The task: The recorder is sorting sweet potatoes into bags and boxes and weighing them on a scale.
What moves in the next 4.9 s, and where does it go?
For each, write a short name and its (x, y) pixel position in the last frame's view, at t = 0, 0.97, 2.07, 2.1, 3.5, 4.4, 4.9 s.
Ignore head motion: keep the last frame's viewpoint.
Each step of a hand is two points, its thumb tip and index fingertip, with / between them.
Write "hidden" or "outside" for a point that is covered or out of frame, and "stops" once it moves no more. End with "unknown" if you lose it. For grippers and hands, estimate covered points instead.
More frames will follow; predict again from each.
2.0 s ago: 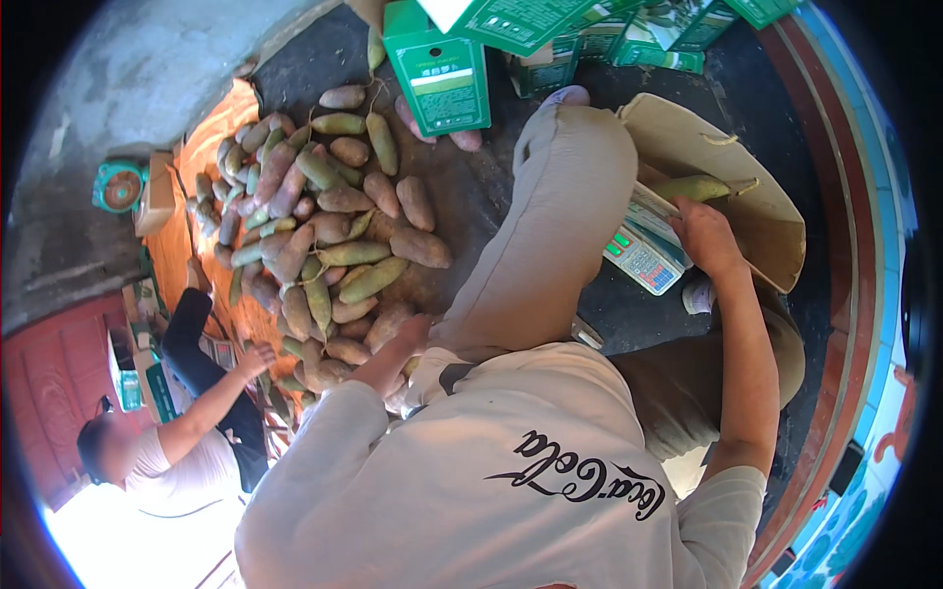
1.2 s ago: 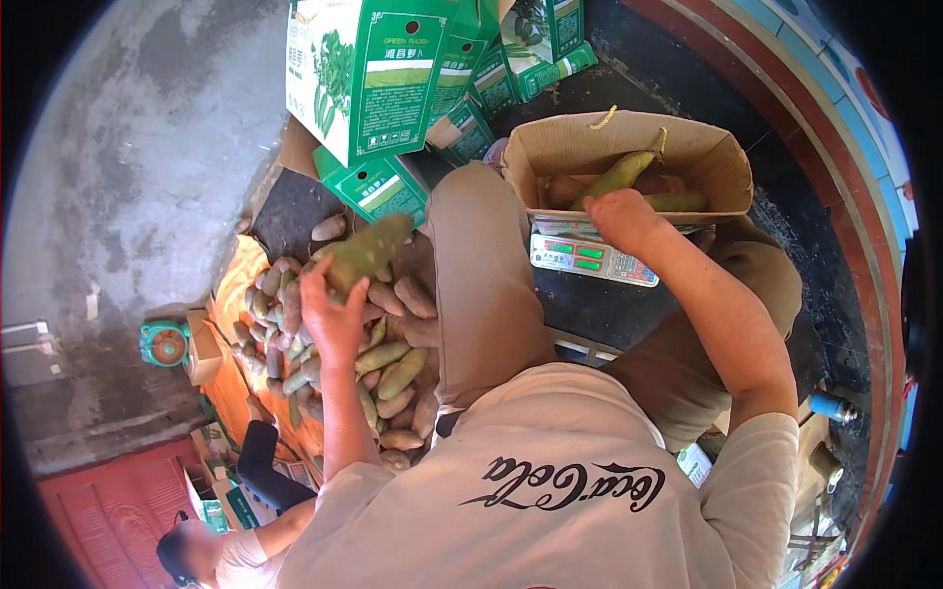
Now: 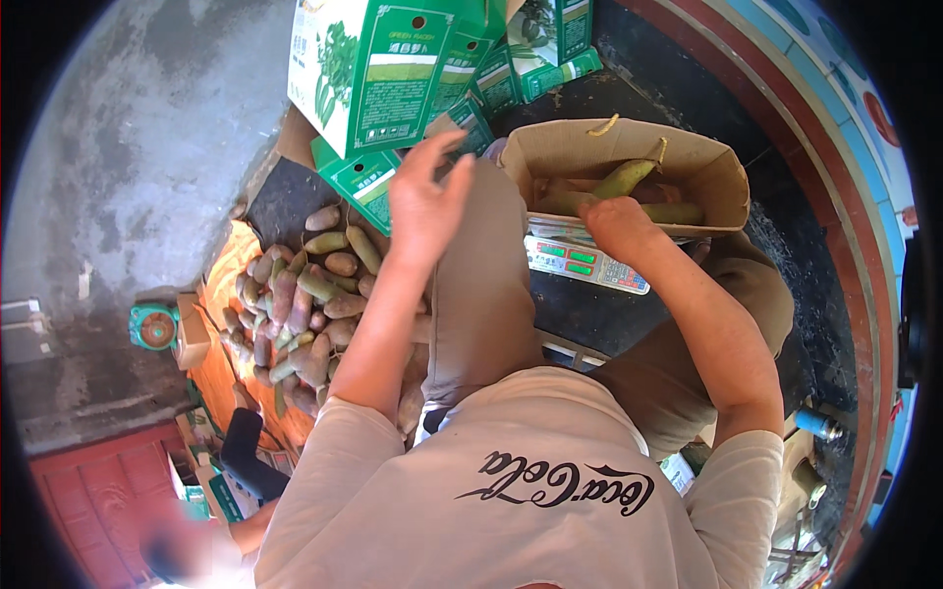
reddish-brown sweet potato: hidden hidden hidden hidden hidden (451, 148) (656, 203)
left hand: (465, 162)/(461, 136) (459, 409)/(455, 392) (496, 385)/(491, 365) (499, 383)/(494, 363) (475, 368)/(467, 350) (442, 169)/(397, 138) (615, 151)/(580, 117)
right hand: (599, 226)/(597, 224) (605, 227)/(607, 212) (610, 225)/(612, 215) (610, 225)/(612, 215) (596, 230)/(599, 218) (587, 234)/(583, 224) (582, 238)/(577, 225)

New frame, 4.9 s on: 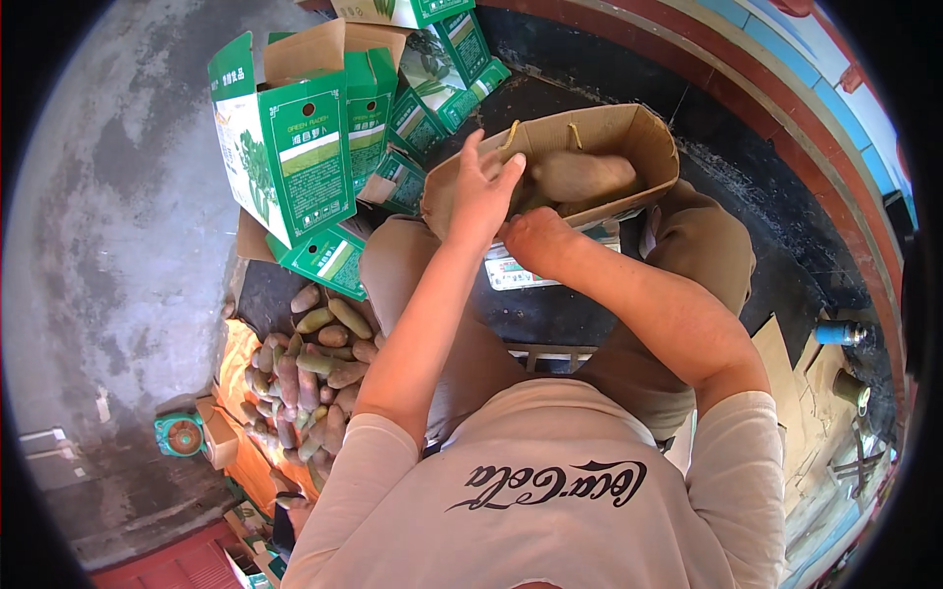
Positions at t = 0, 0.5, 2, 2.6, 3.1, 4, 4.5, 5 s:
long brown sweet potato: hidden hidden hidden hidden (494, 426) (314, 294) (488, 174) (522, 226)
left hand: (519, 159)/(483, 138) (339, 297)/(342, 291) (489, 424)/(486, 421) (499, 446)/(488, 436) (500, 444)/(495, 437) (327, 325)/(304, 315) (485, 203)/(458, 168) (496, 214)/(493, 197)
right hand: (528, 249)/(521, 238) (542, 245)/(535, 239) (547, 241)/(536, 231) (548, 240)/(538, 230) (547, 241)/(540, 231) (538, 245)/(535, 241) (533, 254)/(528, 249) (533, 256)/(529, 250)

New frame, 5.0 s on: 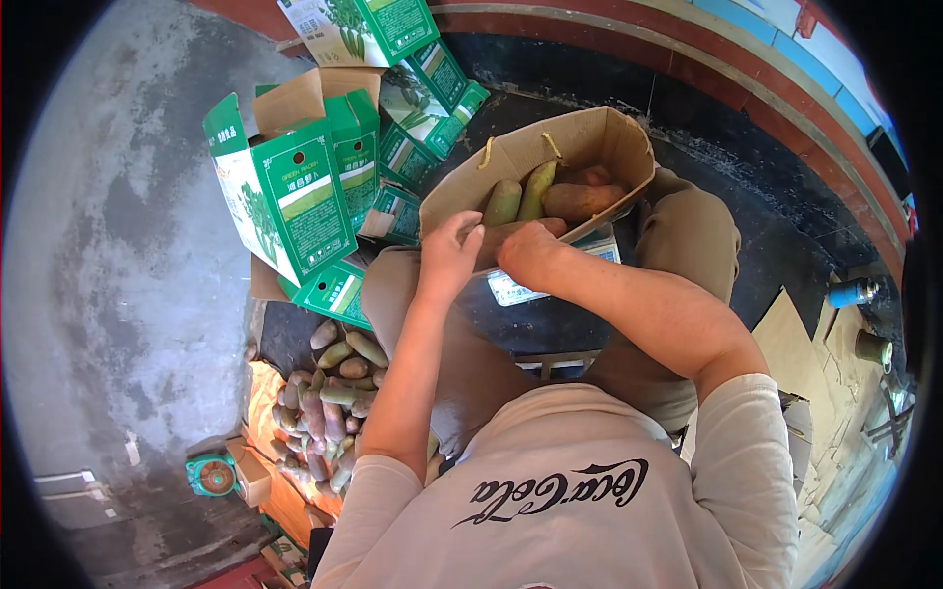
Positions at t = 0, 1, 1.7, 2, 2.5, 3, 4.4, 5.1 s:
open cardboard box with yellow handles and tucked-in flaps: (539, 184) (538, 195) (538, 195) (538, 195) (536, 199) (516, 183) (783, 250) (799, 331)
left hand: (485, 234)/(481, 218) (393, 239)/(376, 221) (394, 237)/(380, 219) (401, 237)/(388, 222) (438, 236)/(427, 222) (497, 274)/(495, 258) (709, 220)/(714, 209) (654, 159)/(658, 158)
right hand: (528, 269)/(524, 264) (533, 210)/(524, 205) (501, 202)/(509, 197) (500, 210)/(516, 203) (520, 159)/(539, 152) (554, 118)/(547, 105) (819, 259)/(818, 254) (829, 325)/(838, 316)

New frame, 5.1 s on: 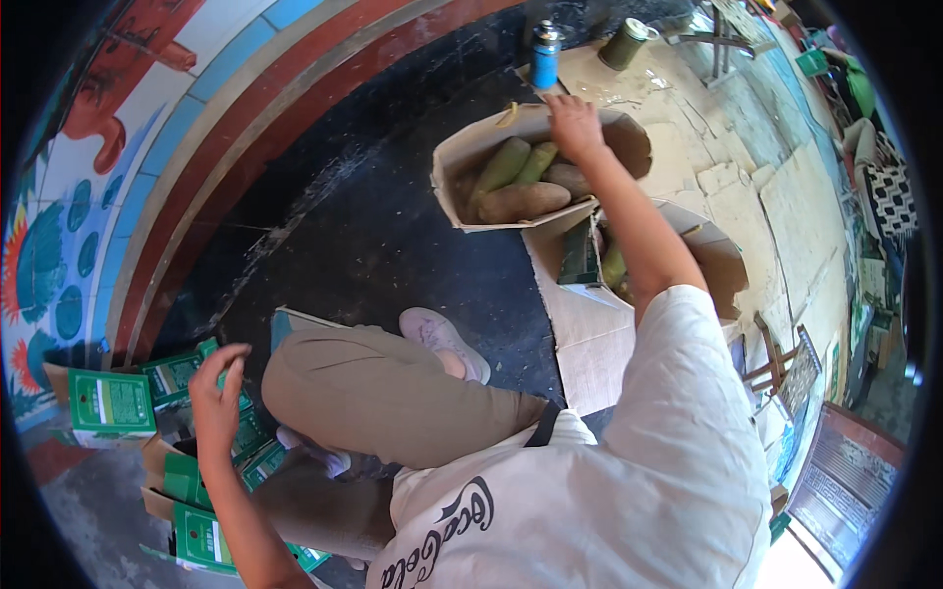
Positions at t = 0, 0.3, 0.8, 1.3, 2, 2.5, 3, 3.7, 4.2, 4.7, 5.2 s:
open cardboard box with yellow handles and tucked-in flaps: (538, 166) (545, 167) (546, 162) (561, 170) (578, 163) (538, 198) (509, 233) stops
green and white carton with raised lid flaps: (199, 533) (199, 533) (199, 533) (199, 533) (199, 533) (199, 533) (199, 533) (210, 545) (223, 539) outside (227, 420)
left hand: (240, 364)/(243, 352) (238, 427)/(240, 417) (257, 481)/(257, 474) (262, 493)/(263, 485) (265, 502)/(265, 495) (264, 507)/(259, 500) (265, 519)/(256, 516) (195, 542)/(183, 556) (187, 563)/(194, 565) outside (212, 521)/(207, 507)
right hand: (552, 121)/(550, 101) (476, 206)/(484, 179) (518, 220)/(520, 216) (578, 215)/(578, 206) (622, 196)/(625, 187) (563, 192)/(547, 185) (235, 370)/(222, 371) (265, 393)/(261, 393) (267, 387)/(265, 384) (260, 390)/(257, 386) (211, 301)/(208, 272)

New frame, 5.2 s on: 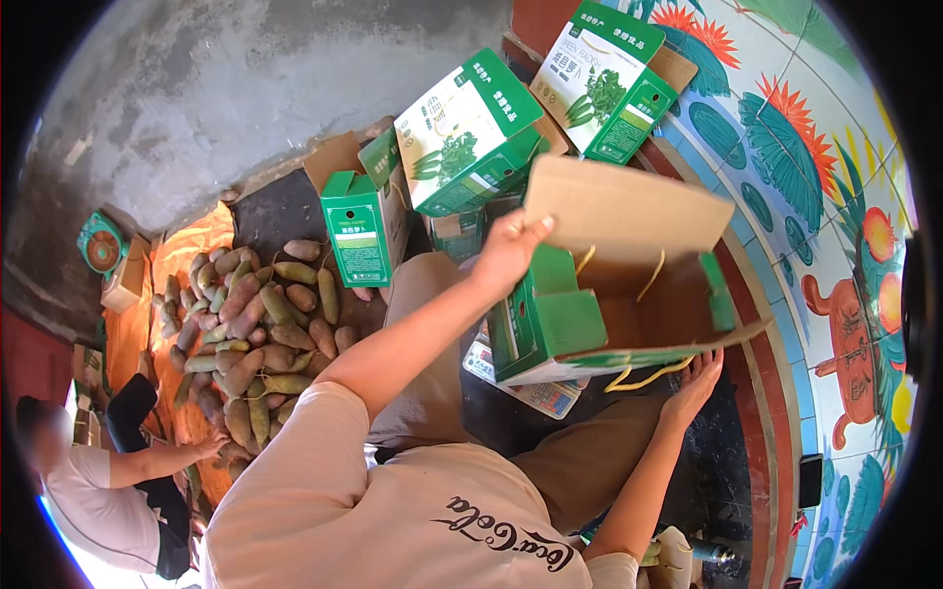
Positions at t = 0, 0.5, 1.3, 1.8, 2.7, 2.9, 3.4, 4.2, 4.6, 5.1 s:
green and white carton with raised lid flaps: (611, 287) (587, 306) stops
left hand: (552, 217)/(561, 217) (568, 255)/(572, 256) (543, 268)/(511, 248) (553, 256)/(536, 248) (542, 269)/(528, 261) (535, 265)/(517, 253) (443, 236)/(438, 220) (342, 462)/(332, 444) (336, 466)/(319, 449) (350, 463)/(342, 435)
right hand: (720, 362)/(721, 345) (683, 349)/(694, 334) (643, 357)/(648, 349) (642, 360)/(648, 353) (645, 348)/(644, 342) (645, 348)/(645, 337) (635, 346)/(648, 330) (666, 348)/(672, 339) stops

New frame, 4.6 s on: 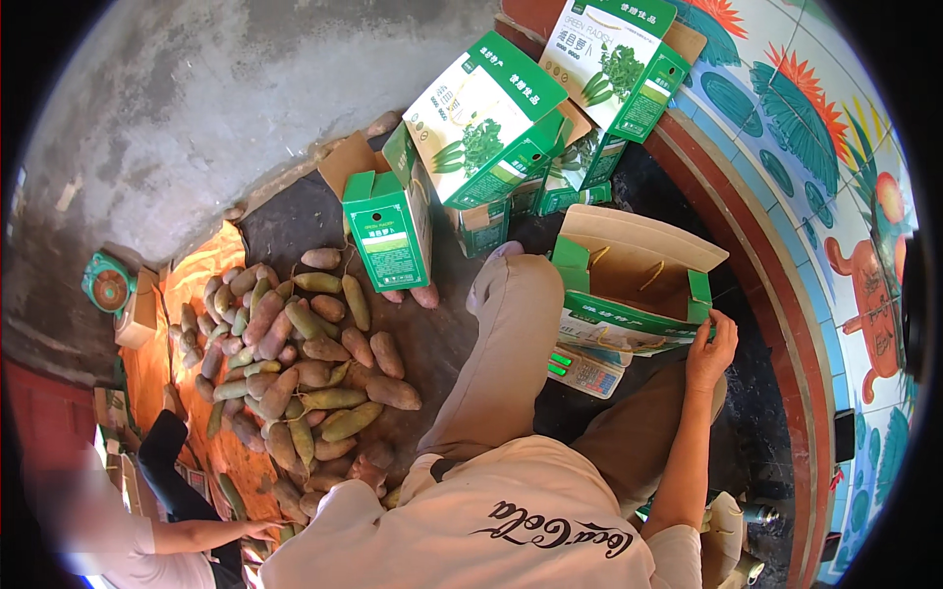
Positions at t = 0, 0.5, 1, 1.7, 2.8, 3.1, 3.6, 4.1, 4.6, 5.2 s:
green and white carton with raised lid flaps: (634, 286) (634, 284) (632, 284) (627, 283) (635, 288) (637, 290) (664, 284) (642, 280) stops
plump brown sweet potato: hidden hidden hidden hidden hidden hidden hidden (423, 246) (599, 244) (606, 285)
left hand: (385, 474)/(365, 459) (399, 469)/(387, 442) (400, 464)/(392, 444) (403, 471)/(402, 455) (408, 417)/(381, 391) (409, 422)/(395, 394) (407, 391)/(386, 367) (426, 275)/(389, 243) (594, 266)/(575, 219) (609, 291)/(598, 266)
right hand: (712, 321)/(715, 311) (712, 324)/(715, 314) (707, 327)/(710, 315) (680, 322)/(692, 312) (669, 329)/(683, 319) (667, 339)/(681, 323) (665, 336)/(674, 332) stops

